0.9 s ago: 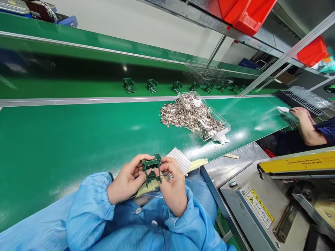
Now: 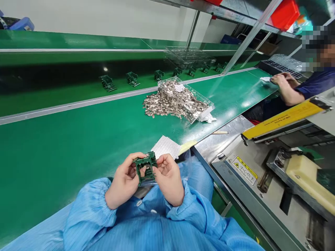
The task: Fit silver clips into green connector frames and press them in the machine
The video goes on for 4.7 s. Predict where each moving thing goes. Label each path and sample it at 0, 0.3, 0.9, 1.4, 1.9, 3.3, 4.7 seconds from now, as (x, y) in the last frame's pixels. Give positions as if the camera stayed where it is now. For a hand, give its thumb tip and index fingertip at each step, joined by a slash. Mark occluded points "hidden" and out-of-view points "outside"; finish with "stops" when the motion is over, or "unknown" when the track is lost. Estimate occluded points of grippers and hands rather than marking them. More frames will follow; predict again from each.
green connector frame: (146, 167) (165, 172) (174, 141) stops
sheet of silver strips: (166, 148) (166, 148) (169, 160) (170, 160) (171, 159) (174, 162) (180, 166)
left hand: (147, 168)/(146, 158) (166, 173)/(165, 162) (175, 143)/(174, 134) (174, 145)/(176, 136) (174, 145)/(176, 136) (173, 149)/(174, 137) (178, 149)/(171, 138)
right hand: (152, 169)/(158, 164) (171, 172)/(179, 173) (179, 156)/(174, 163) (177, 160)/(173, 165) (177, 165)/(174, 162) (178, 145)/(178, 147) (183, 150)/(181, 145)

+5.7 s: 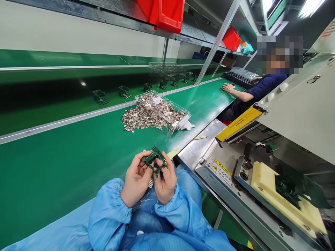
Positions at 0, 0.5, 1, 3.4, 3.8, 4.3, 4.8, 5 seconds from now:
green connector frame: (155, 161) (153, 157) (258, 219) hidden hidden hidden hidden hidden
green connector frame: (289, 187) (289, 187) (289, 187) (85, 118) (68, 106) (77, 102) stops
green connector frame: hidden hidden hidden outside outside outside (48, 150) (68, 152)
sheet of silver strips: (151, 183) (151, 179) (146, 163) stops
small silver clip: hidden hidden hidden hidden hidden hidden (143, 116) (147, 124)
right hand: (157, 170)/(157, 159) (160, 171)/(168, 155) (211, 244)/(228, 184) (183, 158)/(182, 154) (135, 119)/(128, 117) (130, 116)/(129, 117) (144, 118)/(141, 118) (147, 124)/(146, 124)

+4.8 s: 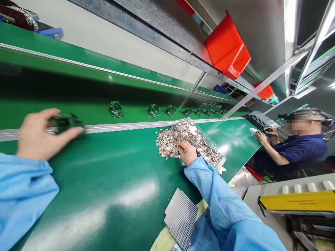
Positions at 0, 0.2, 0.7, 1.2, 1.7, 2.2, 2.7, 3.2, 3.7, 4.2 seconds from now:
green connector frame: (87, 159) (103, 167) (107, 175) (143, 180) (157, 191) (164, 208) (163, 215) (163, 221) (173, 238) (185, 241)
small silver clip: (177, 145) (181, 156) (194, 179) (200, 180) (199, 188) (180, 219) hidden hidden hidden hidden
right hand: (178, 147)/(175, 146) (182, 156)/(180, 156) (195, 180)/(191, 178) (201, 182)/(196, 180) (199, 189)/(194, 188) (178, 221)/(177, 222) (177, 223)/(178, 226) (178, 230)/(181, 230) outside outside

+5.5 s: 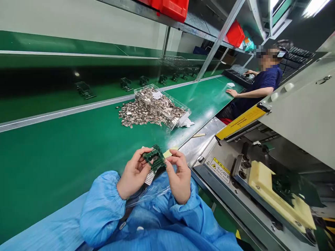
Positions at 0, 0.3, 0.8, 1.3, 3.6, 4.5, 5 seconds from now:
green connector frame: (288, 185) (288, 185) (288, 185) (288, 185) (90, 105) (74, 92) (74, 92)
green connector frame: (155, 159) (155, 160) (156, 162) (309, 248) hidden hidden hidden
right hand: (167, 162)/(165, 161) (158, 161)/(156, 162) (160, 162)/(163, 161) outside/(278, 207) (193, 163)/(193, 156) (121, 104)/(118, 107) unknown

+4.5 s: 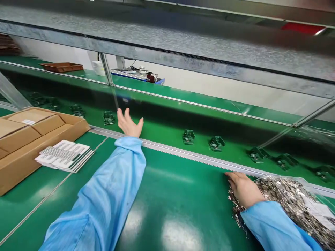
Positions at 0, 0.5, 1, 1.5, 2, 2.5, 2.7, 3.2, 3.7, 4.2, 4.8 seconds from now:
green connector frame: (155, 153) (169, 158) outside hidden hidden hidden hidden hidden hidden hidden hidden
left hand: (145, 120)/(130, 111) (171, 158)/(166, 144) (176, 237)/(177, 189) unknown

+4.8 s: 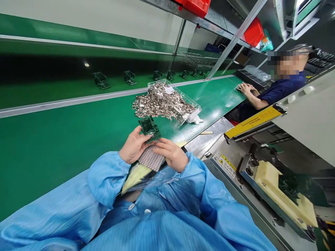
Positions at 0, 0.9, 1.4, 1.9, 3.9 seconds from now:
green connector frame: (289, 186) (289, 186) (289, 186) (289, 186) (319, 194)
green connector frame: (149, 128) (163, 142) (163, 141) (162, 142) outside
sheet of silver strips: (152, 158) (158, 161) (159, 162) (160, 161) (184, 154)
left hand: (153, 135)/(149, 128) (167, 148)/(162, 137) (167, 148)/(161, 138) (166, 147)/(160, 139) (321, 212)/(329, 182)
right hand: (163, 151)/(151, 151) (161, 168)/(155, 177) (162, 171)/(159, 182) (164, 171)/(166, 176) outside

